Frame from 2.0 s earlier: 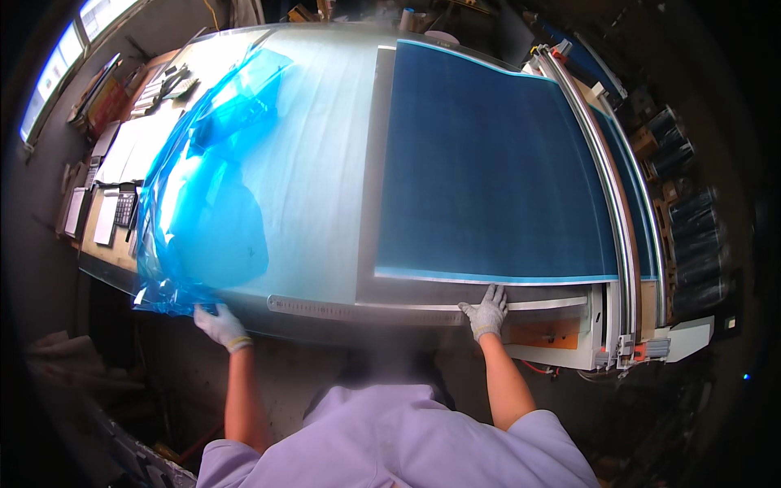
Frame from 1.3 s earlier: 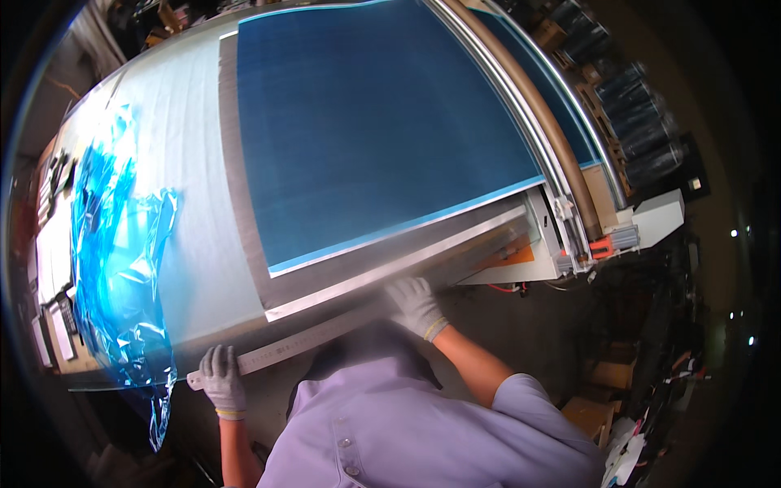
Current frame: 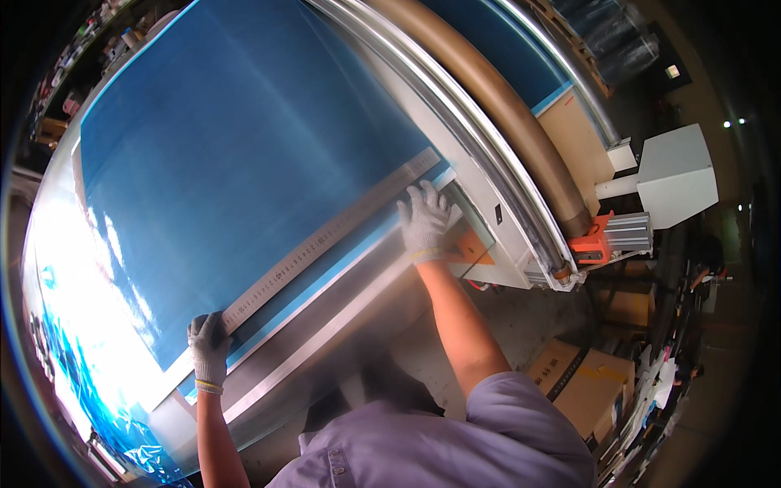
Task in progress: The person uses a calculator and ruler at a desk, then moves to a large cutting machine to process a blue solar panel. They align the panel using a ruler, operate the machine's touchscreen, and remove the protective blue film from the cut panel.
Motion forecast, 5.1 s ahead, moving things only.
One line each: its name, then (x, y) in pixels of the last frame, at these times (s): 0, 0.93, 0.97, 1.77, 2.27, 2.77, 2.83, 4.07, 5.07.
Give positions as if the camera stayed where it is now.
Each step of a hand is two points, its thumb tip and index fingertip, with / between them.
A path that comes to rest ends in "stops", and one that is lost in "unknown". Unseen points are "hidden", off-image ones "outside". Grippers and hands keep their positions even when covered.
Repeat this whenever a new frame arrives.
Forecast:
long steel ruler: (305, 254) (310, 247) (311, 247) (295, 263) (227, 320) (188, 354) (188, 354) (212, 327) (299, 329)
blue protective film: (244, 159) (244, 159) (244, 159) (243, 187) (193, 219) (168, 248) (169, 251) (140, 281) (140, 281)
gray panel with silver edges: (244, 159) (244, 159) (244, 159) (243, 187) (191, 220) (165, 252) (166, 255) (135, 286) (135, 286)
left hand: (226, 343)/(218, 316) (219, 347)/(210, 316) (219, 348)/(210, 316) (221, 343)/(211, 316) (210, 388)/(184, 375) (219, 386)/(192, 374) (219, 387)/(192, 375) (165, 399)/(150, 392) (188, 439)/(178, 430)
right hand: (402, 204)/(413, 186) (394, 210)/(411, 181) (393, 210)/(412, 181) (396, 204)/(414, 178) (386, 207)/(396, 184) (245, 317)/(231, 295) (244, 317)/(231, 295) (243, 311)/(237, 288) (256, 403)/(246, 394)

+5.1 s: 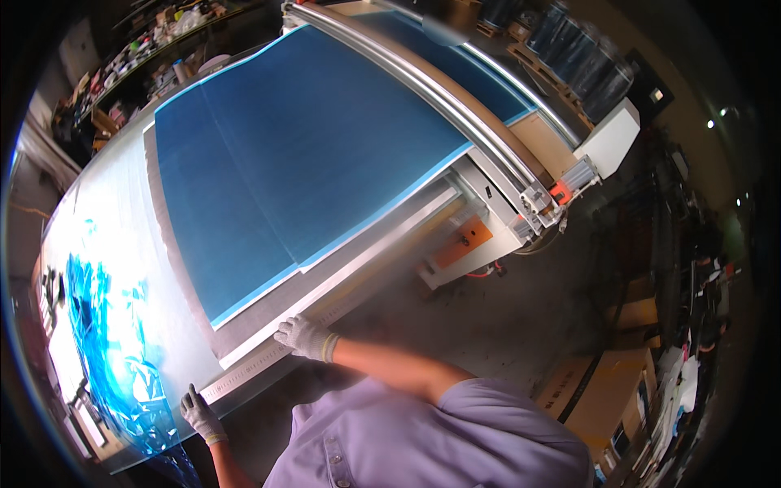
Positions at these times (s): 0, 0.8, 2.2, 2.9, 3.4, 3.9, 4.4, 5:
long steel ruler: (332, 305) (335, 325) stops
blue protective film: (214, 207) (214, 207) hidden hidden hidden hidden hidden (188, 294)
blue protective film: (336, 140) (336, 140) (336, 140) (276, 161) (297, 169) (297, 169) (281, 163) (256, 171)
gray panel with silver edges: (336, 140) (336, 140) (336, 140) (276, 161) (297, 169) (297, 169) (283, 163) (267, 160)
left hand: (198, 399)/(190, 387) (234, 317)/(215, 305) (238, 338)/(215, 325) (249, 338)/(218, 321) (240, 339)/(213, 325) (238, 344)/(212, 328) (241, 343)/(223, 334) (163, 324)/(169, 321)
right hand: (289, 350)/(281, 336) (429, 198)/(435, 193) (440, 184)/(441, 183) (232, 352)/(230, 350) (441, 197)/(446, 197) (442, 189)/(444, 191) (232, 349)/(232, 345) (310, 258)/(318, 232)

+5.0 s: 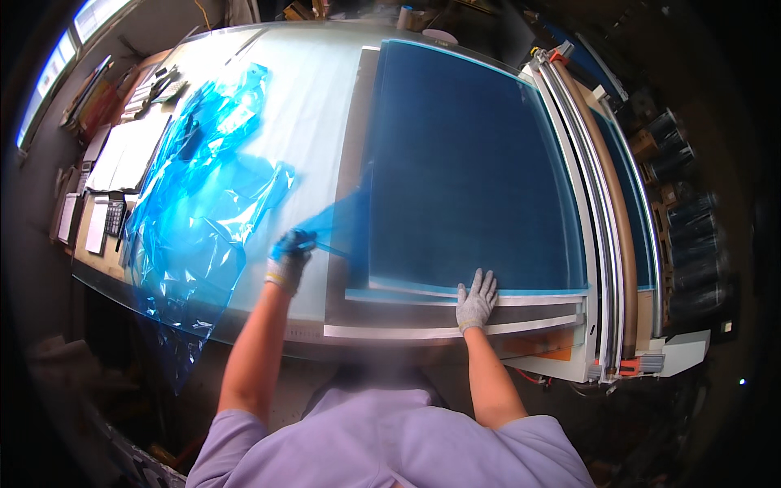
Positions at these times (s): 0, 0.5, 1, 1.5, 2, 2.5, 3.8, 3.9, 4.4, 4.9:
blue protective film: (336, 226) (262, 173) (220, 167) (239, 167) (239, 167) (239, 167) hidden hidden hidden hidden
blue protective film: (470, 171) (470, 171) (470, 171) (479, 196) (441, 182) (353, 164) (229, 178) stops
gray panel with silver edges: (470, 171) (480, 185) stops
left hand: (288, 232)/(294, 233) (124, 274)/(121, 283) (203, 249)/(195, 259) (386, 320)/(385, 292) (350, 301)/(363, 285) (286, 235)/(291, 224) (328, 315)/(304, 297) (326, 314)/(302, 297) (321, 312)/(301, 297) (318, 312)/(299, 297)
right hand: (461, 283)/(480, 267) (451, 281)/(474, 268) (436, 282)/(460, 262) (571, 286)/(574, 293) (380, 363)/(372, 360) (428, 302)/(436, 286) (518, 323)/(524, 325) (524, 320)/(532, 322) stops

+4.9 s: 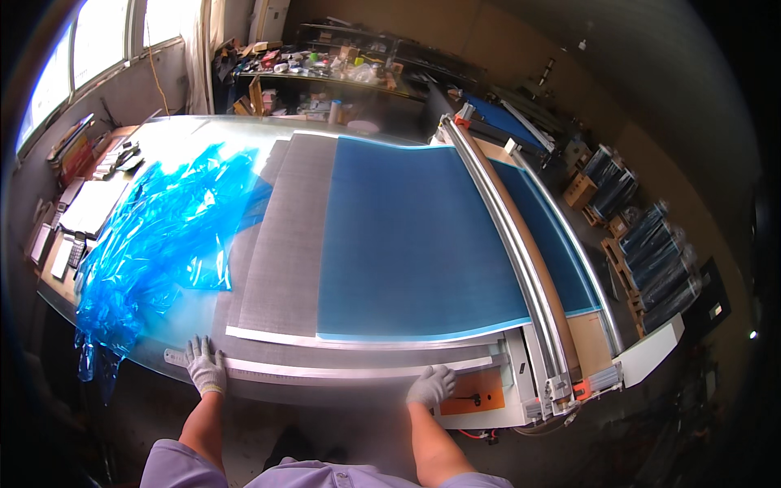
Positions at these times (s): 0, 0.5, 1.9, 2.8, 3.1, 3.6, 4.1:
left hand: (218, 354)/(203, 338) (218, 354)/(203, 339) (217, 353)/(203, 339) (216, 354)/(202, 338) (217, 355)/(203, 339) (221, 358)/(206, 340) (274, 352)/(273, 325)
right hand: (431, 368)/(442, 369) (431, 368)/(443, 368) (432, 368)/(443, 369) (431, 368)/(443, 369) (432, 369)/(444, 369) (435, 369)/(446, 369) (448, 366)/(452, 368)

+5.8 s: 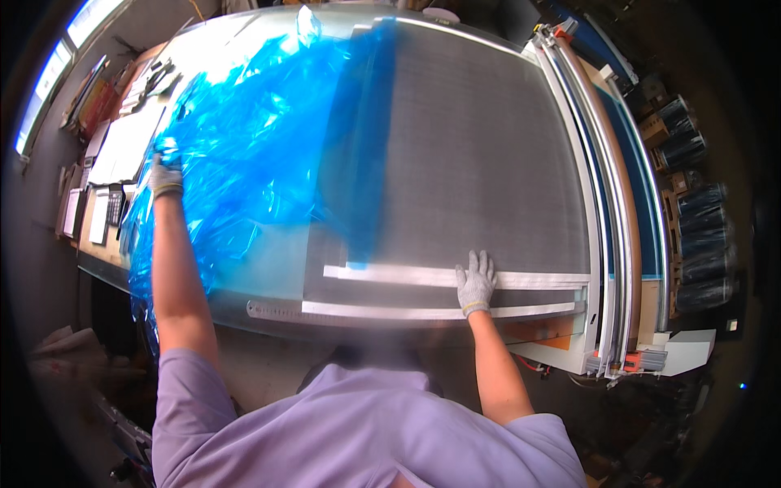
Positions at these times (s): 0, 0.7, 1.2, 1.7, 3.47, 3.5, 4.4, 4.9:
blue protective film: (275, 140) (240, 147) stops
gray panel with silver edges: (470, 152) (460, 160) (560, 175) (554, 140) (554, 140) (554, 140) (554, 140) hidden
left hand: (169, 156)/(163, 156) (306, 285)/(296, 269) (355, 270)/(352, 243) (350, 271)/(348, 244) unknown
right hand: (457, 269)/(474, 252) (436, 265)/(463, 243) (465, 287)/(478, 276) (524, 313)/(534, 312) stops

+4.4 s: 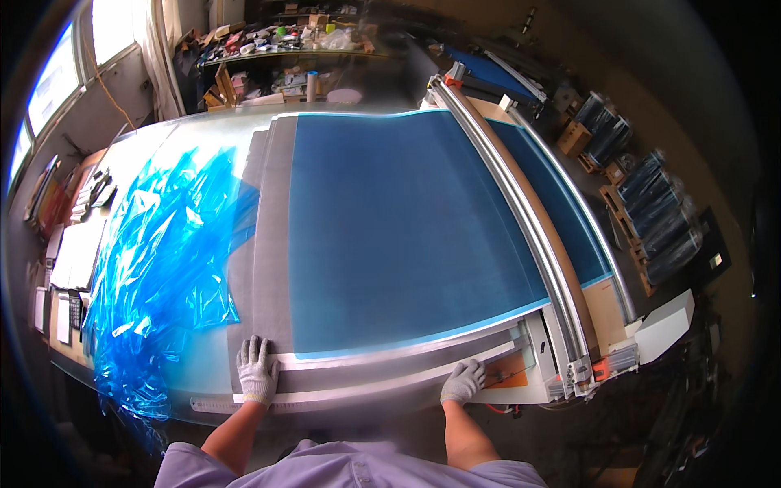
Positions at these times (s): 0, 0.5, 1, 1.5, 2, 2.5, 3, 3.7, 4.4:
blue protective film: (405, 232) (405, 232) (405, 232) (405, 232) (405, 232) (405, 232) (405, 232) (462, 244) (346, 239)
left hand: (276, 364)/(265, 341) (274, 363)/(264, 340) (273, 363)/(262, 341) (273, 362)/(261, 341) (271, 362)/(261, 340) (268, 362)/(260, 340) (265, 360)/(258, 340) (275, 367)/(265, 347) (308, 362)/(299, 343)
right hand: (462, 364)/(473, 361) (463, 364)/(474, 361) (462, 363)/(473, 360) (462, 364)/(473, 361) (462, 364)/(473, 360) (459, 365)/(472, 361) (460, 364)/(472, 360) (508, 304)/(529, 311) (325, 381)/(318, 378)

